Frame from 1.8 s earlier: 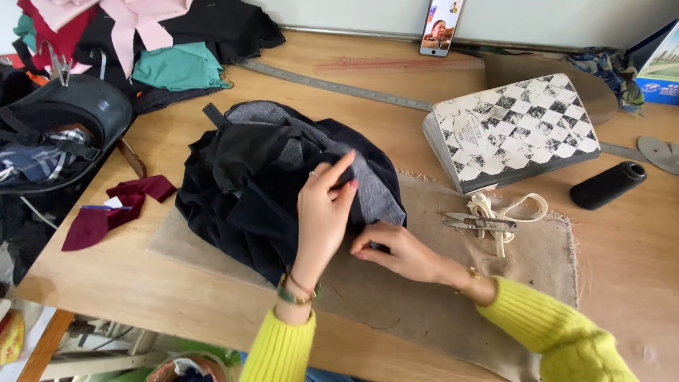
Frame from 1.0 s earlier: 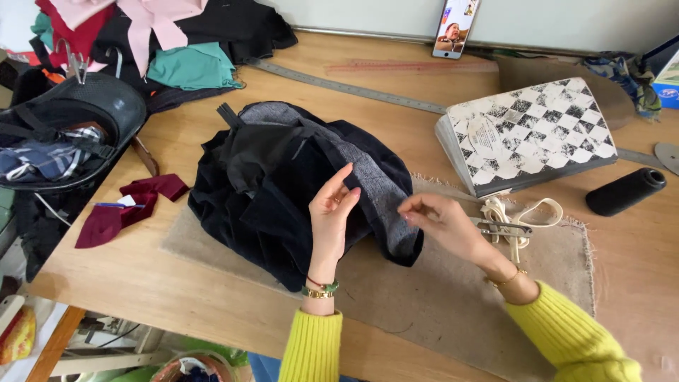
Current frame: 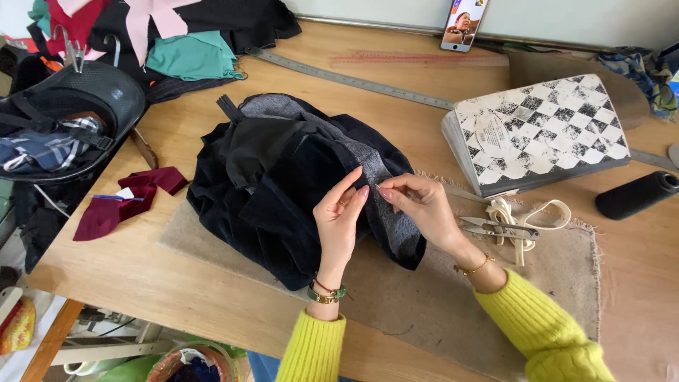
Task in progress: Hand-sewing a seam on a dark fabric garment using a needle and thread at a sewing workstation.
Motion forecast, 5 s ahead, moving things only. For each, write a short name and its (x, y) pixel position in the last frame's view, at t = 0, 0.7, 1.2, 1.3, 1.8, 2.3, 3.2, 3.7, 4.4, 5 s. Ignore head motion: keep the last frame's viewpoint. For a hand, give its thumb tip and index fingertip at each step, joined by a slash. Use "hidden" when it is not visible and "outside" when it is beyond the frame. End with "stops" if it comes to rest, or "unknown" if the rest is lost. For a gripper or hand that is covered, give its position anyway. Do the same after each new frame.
sewing needle with dark thread: (377, 188) (376, 188) (376, 187) (375, 189) (375, 189) (375, 190) (376, 190) (379, 189) (444, 154) (561, 113)
left hand: (369, 189)/(361, 167) (368, 192)/(359, 170) (369, 192)/(360, 172) (370, 192)/(359, 170) (369, 191)/(358, 168) (369, 192)/(359, 168) (371, 193)/(362, 170) (374, 196)/(364, 174) (357, 188)/(347, 168) (351, 186)/(340, 167)
right hand: (381, 193)/(379, 187) (382, 193)/(378, 186) (381, 191)/(377, 185) (381, 194)/(377, 187) (381, 193)/(377, 188) (382, 193)/(379, 190) (383, 194)/(378, 189) (384, 194)/(384, 180) (443, 150)/(438, 159) (568, 113)/(564, 119)

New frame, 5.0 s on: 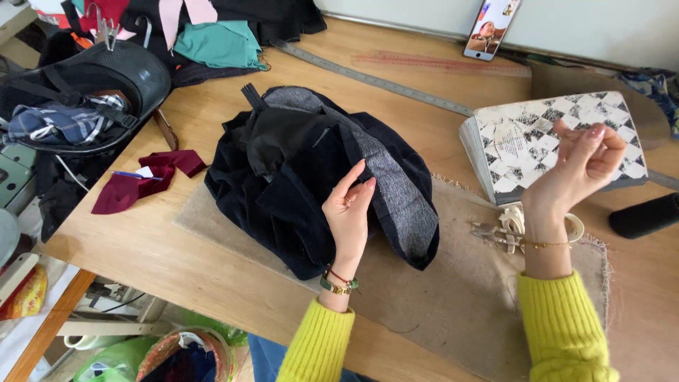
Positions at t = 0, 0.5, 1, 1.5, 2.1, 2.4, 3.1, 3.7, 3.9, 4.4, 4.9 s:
sewing needle with dark thread: (590, 127) (390, 198) (389, 195) (390, 195) (393, 193) (453, 166) (550, 134) (412, 181) (397, 186) (408, 181) (399, 181)
left hand: (373, 183)/(363, 164) (381, 190)/(370, 167) (383, 191)/(372, 165) (386, 190)/(374, 164) (392, 196)/(387, 169) (382, 189)/(373, 166) (376, 187)/(365, 165) (383, 191)/(376, 175) (385, 191)/(381, 174) (404, 202)/(402, 182) (385, 190)/(377, 168)
right hand: (597, 128)/(593, 134) (396, 206)/(395, 198) (393, 205)/(391, 194) (395, 206)/(391, 195) (398, 197)/(398, 183) (454, 160)/(446, 165) (557, 138)/(555, 144) (418, 186)/(415, 182) (396, 192)/(397, 179) (412, 180)/(411, 183) (407, 194)/(402, 184)

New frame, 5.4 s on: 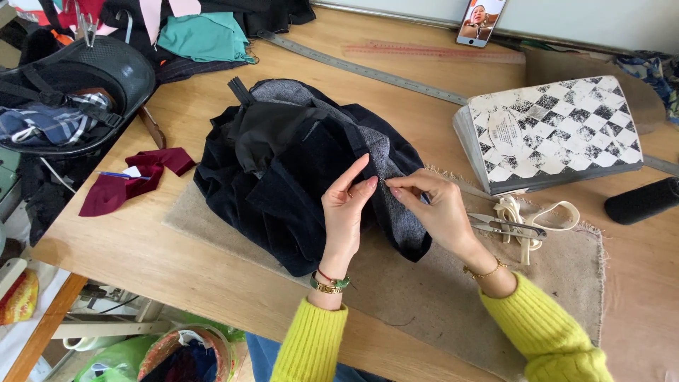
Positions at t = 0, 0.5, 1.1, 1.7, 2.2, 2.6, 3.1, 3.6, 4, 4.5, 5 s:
sewing needle with dark thread: (385, 183) (385, 183) (385, 184) (386, 184) (387, 184) (390, 184) (469, 147) (564, 122) (413, 176) (394, 180) (387, 187)
left hand: (376, 181)/(365, 156) (377, 182)/(365, 158) (376, 183)/(365, 159) (377, 184)/(366, 158) (381, 185)/(370, 160) (387, 187)/(380, 165) (371, 180)/(363, 160) (370, 180)/(362, 161) (373, 183)/(365, 157) (379, 182)/(373, 160) (380, 186)/(371, 165)
right hand: (394, 190)/(388, 178) (394, 191)/(387, 179) (395, 190)/(387, 179) (395, 191)/(387, 179) (395, 190)/(388, 180) (394, 191)/(393, 171) (469, 142)/(463, 146) (579, 121)/(572, 132) (421, 169)/(418, 166) (395, 191)/(396, 180) (390, 195)/(389, 186)

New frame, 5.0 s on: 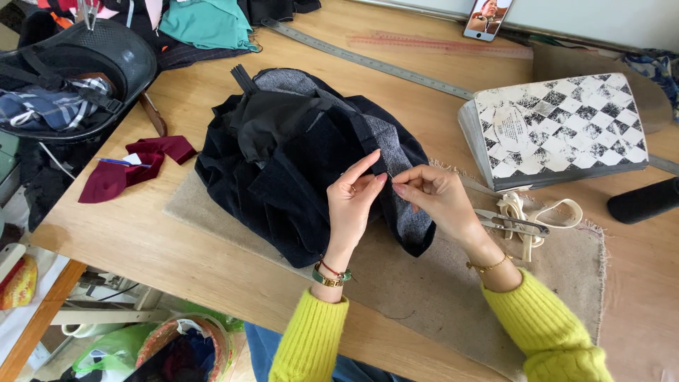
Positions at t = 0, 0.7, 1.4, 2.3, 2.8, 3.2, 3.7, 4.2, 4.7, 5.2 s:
sewing needle with dark thread: (392, 180) (389, 183) (393, 184) (574, 121) (427, 158) (392, 179) stops
right hand: (395, 188)/(394, 179) (393, 193)/(390, 183) (396, 190)/(398, 172) (590, 121)/(586, 124) (430, 163)/(426, 153) (401, 189)/(395, 179) (402, 188)/(397, 179) (402, 188)/(395, 178) (400, 186)/(396, 179) (403, 185)/(402, 167)

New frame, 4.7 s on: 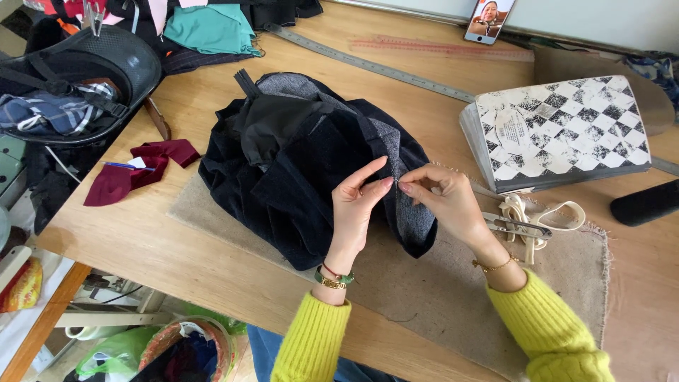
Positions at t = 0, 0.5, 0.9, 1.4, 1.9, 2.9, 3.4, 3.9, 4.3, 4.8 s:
sewing needle with dark thread: (397, 181) (399, 181) (401, 184) (400, 183) (491, 138) (407, 180) (392, 189) stops
left hand: (391, 183)/(383, 159) (393, 182)/(386, 161) (391, 183)/(384, 163) (400, 188)/(399, 163) (385, 185)/(378, 165) (382, 181)/(378, 158) (387, 182)/(379, 154) (387, 184)/(380, 159) stops
right hand: (402, 188)/(397, 181) (405, 187)/(404, 168) (407, 188)/(402, 181) (404, 183)/(400, 175) (490, 135)/(487, 135) (412, 186)/(409, 176) (398, 197)/(393, 191) stops

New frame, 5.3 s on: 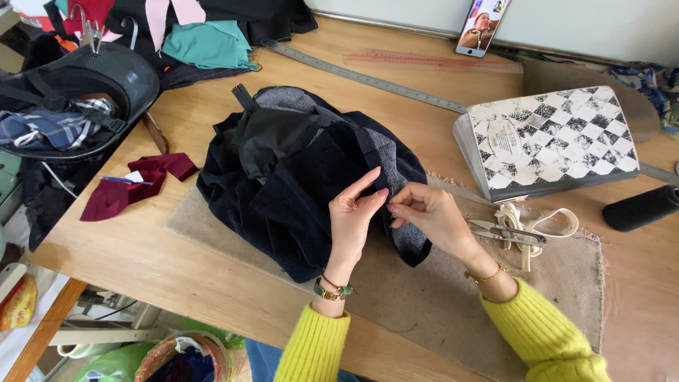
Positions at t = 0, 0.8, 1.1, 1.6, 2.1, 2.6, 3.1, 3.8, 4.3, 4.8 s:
sewing needle with dark thread: (387, 204) (389, 203) (392, 193) (468, 155) (536, 138) (467, 153) (395, 194) stops
right hand: (391, 209)/(387, 205) (392, 207)/(392, 199) (394, 197)/(392, 189) (468, 150)/(465, 151) (546, 140)/(548, 144) (470, 154)/(468, 150) (402, 205)/(396, 193) stops

